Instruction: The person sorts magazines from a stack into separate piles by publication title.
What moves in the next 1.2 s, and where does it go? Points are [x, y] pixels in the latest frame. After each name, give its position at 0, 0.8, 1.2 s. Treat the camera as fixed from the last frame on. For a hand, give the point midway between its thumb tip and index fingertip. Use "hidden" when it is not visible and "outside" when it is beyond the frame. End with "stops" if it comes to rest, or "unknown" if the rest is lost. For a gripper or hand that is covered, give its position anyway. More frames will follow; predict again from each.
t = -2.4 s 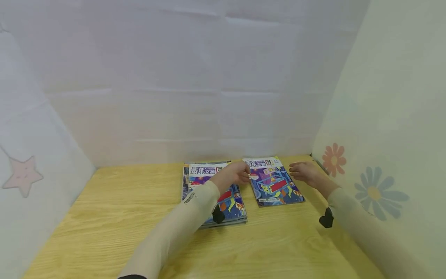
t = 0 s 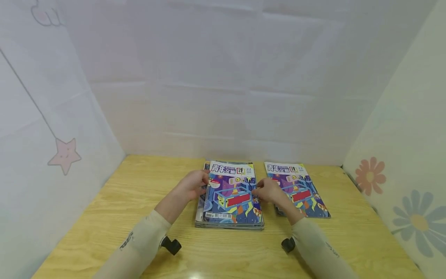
purple illustrated magazine: [233, 193] [238, 193] [243, 188]
left hand: [204, 178] [209, 179] [216, 173]
right hand: [250, 189] [253, 192] [260, 186]

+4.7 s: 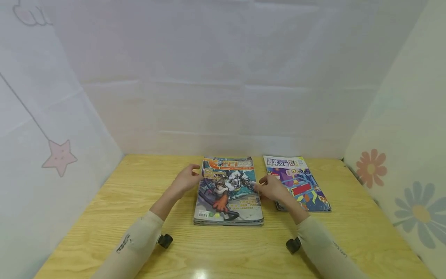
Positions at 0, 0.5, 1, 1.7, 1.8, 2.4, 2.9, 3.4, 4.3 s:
comic magazine with orange title: [229, 190] [228, 190] [228, 190] [219, 179] [214, 177] [202, 178] [188, 186] [187, 190] [194, 192]
left hand: [195, 172] [195, 180] [196, 179] [185, 167] [180, 165] [170, 166] [159, 174] [157, 180] [194, 169]
right hand: [252, 185] [250, 187] [249, 184] [242, 175] [237, 174] [225, 176] [209, 183] [208, 184] [243, 187]

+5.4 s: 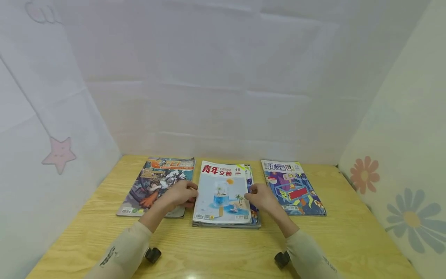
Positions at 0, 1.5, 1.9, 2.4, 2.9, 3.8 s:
white magazine with red title: [223, 193] [226, 175] [243, 168] [276, 171] [291, 183] [291, 187]
left hand: [192, 190] [196, 171] [212, 166] [247, 171] [265, 183] [263, 174]
right hand: [241, 192] [246, 181] [263, 175] [294, 174] [309, 183] [306, 177]

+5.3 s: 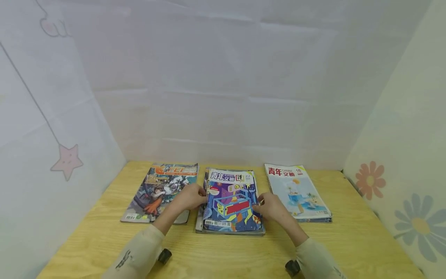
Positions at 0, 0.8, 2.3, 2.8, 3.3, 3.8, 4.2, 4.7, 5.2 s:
purple illustrated magazine: [232, 201] [236, 200] [279, 170] [301, 182] [301, 189] stops
left hand: [202, 198] [206, 190] [248, 168] [269, 178] [270, 184] [268, 182] [252, 178] [230, 179] [210, 190]
right hand: [250, 205] [254, 206] [299, 176] [321, 181] [321, 188] [324, 186] [312, 177] [278, 179] [254, 202]

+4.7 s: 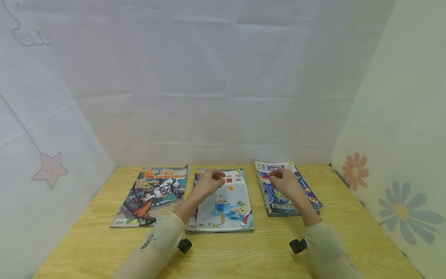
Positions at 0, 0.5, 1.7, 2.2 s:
white magazine with red title and pink corner mark: [224, 200] [224, 200] [226, 199] [236, 177]
left hand: [219, 179] [200, 191] [199, 192] [209, 171]
right hand: [265, 176] [243, 200] [244, 199] [255, 182]

